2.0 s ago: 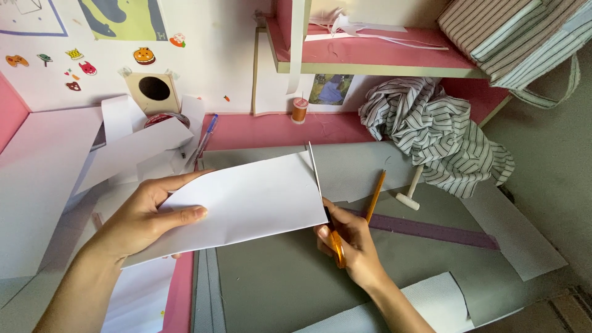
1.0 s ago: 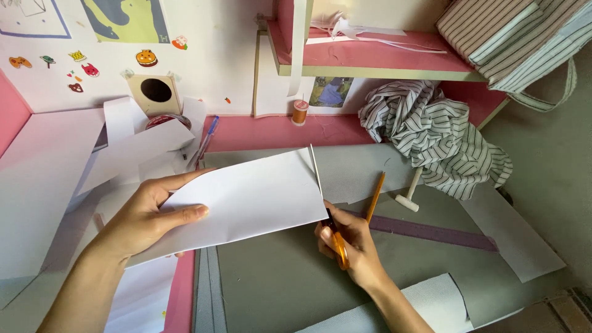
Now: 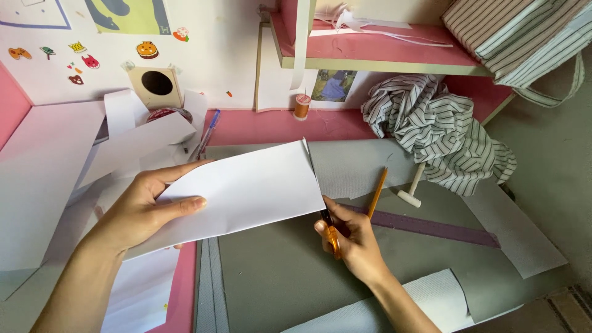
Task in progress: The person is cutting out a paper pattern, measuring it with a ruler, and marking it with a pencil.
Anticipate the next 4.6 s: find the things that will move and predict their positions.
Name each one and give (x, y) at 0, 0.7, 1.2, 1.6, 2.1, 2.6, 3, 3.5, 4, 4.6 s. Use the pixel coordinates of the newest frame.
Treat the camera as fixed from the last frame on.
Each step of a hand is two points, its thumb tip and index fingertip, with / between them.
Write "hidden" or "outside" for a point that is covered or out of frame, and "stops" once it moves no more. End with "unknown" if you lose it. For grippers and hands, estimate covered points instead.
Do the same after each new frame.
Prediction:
white paper pattern with a curved end: (237, 194) (240, 196) (246, 205) (245, 205) (245, 202) (241, 193) (238, 193) stops
orange-handled scissors: (326, 210) (328, 208) (331, 205) (329, 205) (334, 198) (331, 206) (327, 206) stops
left hand: (204, 202)/(215, 164) (207, 203)/(220, 165) (214, 211)/(231, 175) (214, 211)/(230, 174) (212, 208)/(230, 172) (205, 202)/(215, 163) stops
right hand: (319, 225)/(315, 194) (321, 223)/(309, 198) (324, 224)/(315, 192) (320, 222)/(314, 192) (331, 212)/(321, 194) (331, 227)/(312, 199) (323, 225)/(314, 196) (319, 226)/(316, 194) (326, 226)/(314, 197) (319, 224)/(314, 193)

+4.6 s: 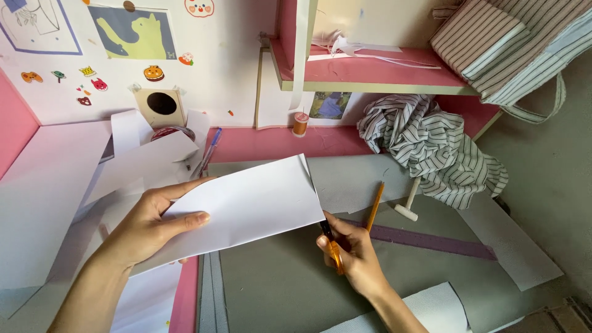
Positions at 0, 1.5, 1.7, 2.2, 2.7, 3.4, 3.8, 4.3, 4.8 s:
white paper pattern with a curved end: (238, 208) (242, 211) (242, 210) (241, 210) (241, 212) (246, 218) (245, 218) (246, 216) (235, 197)
orange-handled scissors: (325, 222) (328, 225) (328, 225) (326, 224) (328, 224) (330, 222) (327, 221) (327, 219) (345, 210)
left hand: (208, 217)/(219, 178) (210, 220)/(224, 183) (211, 221)/(224, 183) (211, 220)/(223, 183) (211, 220)/(226, 184) (216, 225)/(232, 189) (215, 225)/(232, 191) (216, 224)/(232, 189) (206, 211)/(212, 173)
right hand: (319, 239)/(314, 209) (322, 238)/(310, 210) (321, 238)/(315, 210) (317, 236)/(311, 209) (323, 237)/(313, 208) (323, 239)/(317, 210) (319, 238)/(316, 208) (318, 237)/(314, 207) (345, 218)/(324, 211)

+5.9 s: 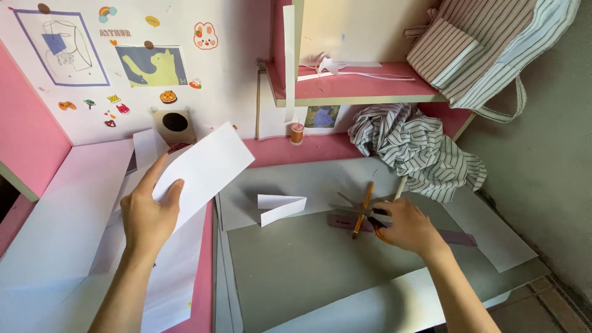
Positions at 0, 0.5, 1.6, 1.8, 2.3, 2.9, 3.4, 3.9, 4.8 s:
white paper pattern with a curved end: (202, 172) (201, 188) stops
folded white paper offcut strip: (282, 207) (281, 205) (359, 73) stops
left hand: (176, 184)/(164, 158) (168, 176)/(160, 156) (166, 176)/(165, 158) (177, 178)/(177, 160) (179, 182)/(182, 165) (164, 167)/(177, 155) (138, 314)/(174, 295) outside outside
right hand: (381, 229)/(371, 206) (300, 199)/(292, 192) (356, 104)/(353, 98) (319, 192)/(320, 173) (270, 231)/(276, 186) (272, 211)/(285, 179) (262, 262)/(260, 216) (236, 300)/(231, 252) (242, 300)/(251, 257)

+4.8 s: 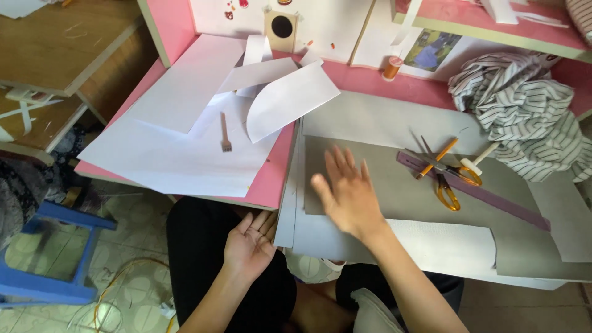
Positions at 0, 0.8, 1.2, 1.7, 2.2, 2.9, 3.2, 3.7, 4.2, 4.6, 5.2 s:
white paper pattern with a curved end: (289, 100) (289, 100) (289, 100) (289, 100) (289, 102) (348, 141) (391, 138) (370, 157) (378, 159) (372, 168) (369, 169)
left hand: (252, 212)/(272, 205) (251, 213)/(270, 205) (275, 215)/(308, 204) outside (299, 126)/(289, 66) (366, 129)/(340, 105) (365, 142)/(356, 128) (368, 121)/(402, 93) (374, 167)/(376, 136) (371, 158)/(380, 143) (379, 158)/(356, 98)
right hand: (315, 179)/(327, 154) (324, 219)/(310, 195) (412, 166)/(398, 167) (402, 169)/(393, 169) (392, 173)/(390, 165) (405, 160)/(406, 152) (458, 157)/(448, 166) (381, 201)/(390, 172) (368, 184)/(366, 171) (357, 220)/(383, 163) (350, 218)/(374, 175)

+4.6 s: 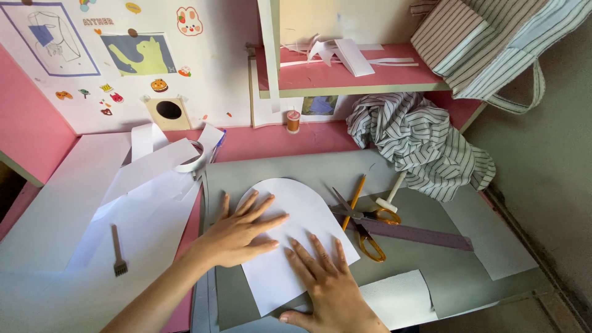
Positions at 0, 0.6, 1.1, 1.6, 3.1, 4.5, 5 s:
white paper pattern with a curved end: (291, 240) (292, 241) (297, 241) (299, 237) (148, 170) (127, 197) (127, 197)
orange-handled scissors: (357, 218) (357, 218) (357, 218) (357, 218) (357, 218) (359, 206) (387, 151)
orange pencil: (353, 203) (353, 203) (353, 203) (353, 203) (353, 203) (359, 203) (374, 153)
purple ruler: (401, 232) (401, 232) (401, 232) (401, 232) (401, 232) (394, 231) (454, 194)
small white mallet: (390, 197) (390, 197) (390, 197) (390, 197) (390, 197) (400, 189) hidden
left hand: (277, 243)/(287, 218) (290, 235)/(253, 175) (272, 207)/(254, 183) (260, 191)/(251, 189) (73, 177)/(52, 174) (291, 182)/(281, 155) (291, 175)/(280, 155)
right hand: (278, 320)/(287, 249) (268, 322)/(283, 264) (278, 298)/(286, 278) (276, 299)/(284, 283) (353, 293)/(357, 257) (358, 244)/(351, 209) (386, 170)/(379, 154)

